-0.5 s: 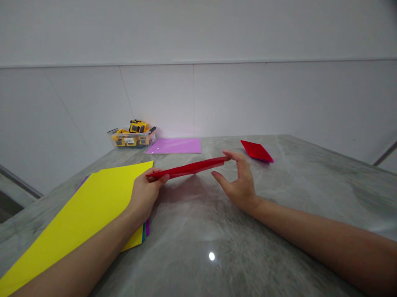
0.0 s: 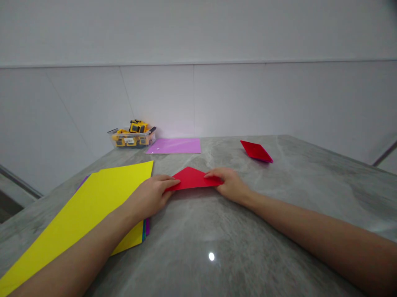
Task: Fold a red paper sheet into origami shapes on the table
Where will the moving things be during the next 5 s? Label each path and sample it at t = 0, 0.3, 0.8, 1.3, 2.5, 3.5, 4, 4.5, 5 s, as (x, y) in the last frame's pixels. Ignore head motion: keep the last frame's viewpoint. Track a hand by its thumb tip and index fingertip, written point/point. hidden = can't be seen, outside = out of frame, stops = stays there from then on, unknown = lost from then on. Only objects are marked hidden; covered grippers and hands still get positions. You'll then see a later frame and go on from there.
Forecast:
red folded paper sheet: (192, 178) (191, 182) (191, 180) (192, 183) (193, 207) (189, 177) (194, 187) (202, 212) (189, 174)
left hand: (171, 191)/(181, 185) (176, 193)/(185, 189) (179, 190)/(183, 191) (185, 194)/(186, 200) (184, 219)/(198, 204) (172, 187)/(182, 188) (184, 200)/(191, 203) (195, 211)/(193, 220) (175, 177)/(183, 182)
right hand: (216, 184)/(204, 179) (207, 194)/(197, 186) (204, 187)/(201, 189) (204, 191)/(199, 193) (211, 210)/(202, 215) (204, 186)/(199, 182) (211, 198)/(208, 200) (218, 209)/(227, 212) (217, 164)/(212, 168)

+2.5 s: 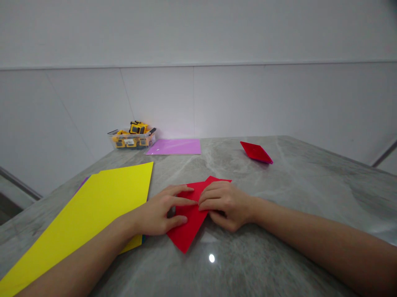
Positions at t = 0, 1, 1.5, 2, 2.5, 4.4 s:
red folded paper sheet: (194, 208) (189, 178) (194, 188) (202, 213) (189, 175) (179, 177)
left hand: (184, 220)/(198, 205) (172, 188)/(182, 189) (184, 202)/(191, 204) (195, 212)/(193, 222) (175, 178)/(183, 183) (185, 186)/(184, 184)
right hand: (211, 212)/(202, 216) (204, 187)/(199, 183) (211, 199)/(208, 201) (218, 210)/(227, 213) (217, 165)/(212, 169) unknown

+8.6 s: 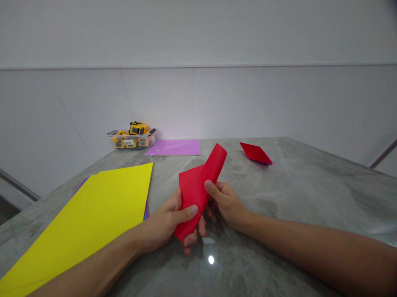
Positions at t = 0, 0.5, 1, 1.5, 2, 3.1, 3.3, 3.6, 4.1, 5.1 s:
red folded paper sheet: (197, 190) (199, 194) (198, 191) (197, 189) (199, 191) (197, 195) (196, 195) (197, 195) (197, 199) (191, 197)
left hand: (201, 205)/(200, 200) (199, 206)/(202, 208) (207, 216)/(201, 202) (207, 215)/(196, 198) (207, 216)/(201, 198) (207, 215)/(210, 223) (207, 216)/(212, 220) (203, 206)/(210, 225) (197, 193)/(206, 218) (192, 188)/(199, 207)
right hand: (206, 181)/(205, 201) (205, 181)/(206, 208) (206, 180)/(206, 205) (202, 179)/(201, 183) (206, 175)/(207, 187) (195, 198)/(203, 205) (193, 199)/(203, 208) (196, 193)/(204, 209) (195, 200)/(201, 205) (194, 204)/(201, 219)

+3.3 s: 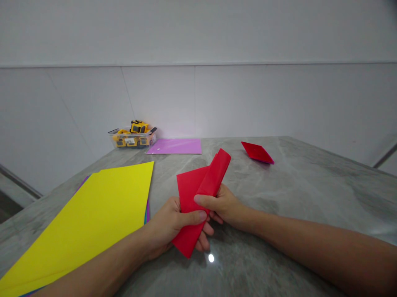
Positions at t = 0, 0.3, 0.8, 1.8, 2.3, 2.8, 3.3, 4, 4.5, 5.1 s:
left hand: (209, 215)/(213, 219) (205, 204)/(211, 224) (199, 192)/(208, 217) (193, 187)/(201, 206) (204, 211)/(204, 210) (202, 219)/(200, 215) (205, 219)/(204, 214) (204, 222)/(200, 222) (204, 218)/(206, 219) (206, 219)/(206, 218)
right hand: (195, 197)/(205, 207) (197, 192)/(206, 208) (196, 199)/(203, 204) (196, 203)/(203, 217) (198, 190)/(204, 211) (203, 182)/(209, 201) (196, 194)/(205, 210) (201, 184)/(213, 203) (194, 199)/(209, 216) (193, 199)/(210, 211)

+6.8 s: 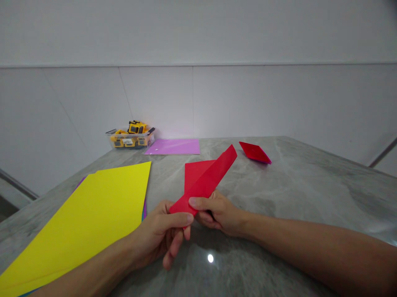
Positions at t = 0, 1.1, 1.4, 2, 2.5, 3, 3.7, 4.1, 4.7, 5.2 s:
red folded paper sheet: (202, 184) (197, 184) (200, 180) (198, 180) (195, 188) (184, 204) (182, 208) stops
left hand: (193, 216)/(190, 240) (199, 222)/(201, 232) (196, 206)/(199, 222) (195, 204)/(197, 241) (177, 194)/(191, 214) (190, 220)/(195, 228) (194, 214)/(197, 219) (194, 210)/(195, 211) (193, 209)/(194, 210) (193, 209)/(193, 209)
right hand: (192, 200)/(211, 220) (189, 207)/(204, 225) (191, 196)/(201, 220) (193, 188)/(210, 213) (197, 190)/(212, 210) (193, 202)/(202, 219) (192, 204)/(201, 216) (191, 203)/(201, 213) (193, 198)/(202, 209) (192, 198)/(201, 208)

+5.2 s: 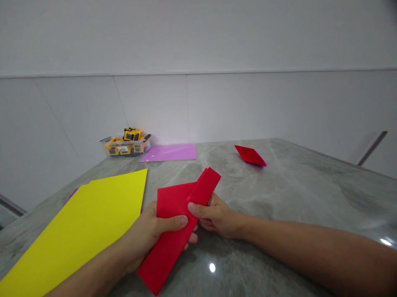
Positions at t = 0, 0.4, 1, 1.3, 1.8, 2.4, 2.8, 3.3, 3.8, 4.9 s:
red folded paper sheet: (178, 214) (176, 218) (179, 218) (180, 218) (178, 219) (179, 220) (176, 220) (177, 218) (183, 223) (194, 235)
left hand: (190, 217)/(191, 217) (191, 222)/(189, 220) (191, 216)/(193, 220) (191, 209)/(196, 221) (192, 218)/(194, 230) (195, 222)/(197, 234) (193, 225)/(187, 240) (191, 222)/(190, 233) (174, 194)/(180, 196) (193, 186)/(192, 212)
right hand: (190, 206)/(199, 215) (195, 196)/(209, 208) (197, 198)/(209, 217) (196, 215)/(206, 229) (197, 207)/(203, 232) (189, 220)/(207, 231) (201, 185)/(217, 204) (210, 172)/(216, 200) (205, 179)/(209, 196) (200, 206)/(210, 220)

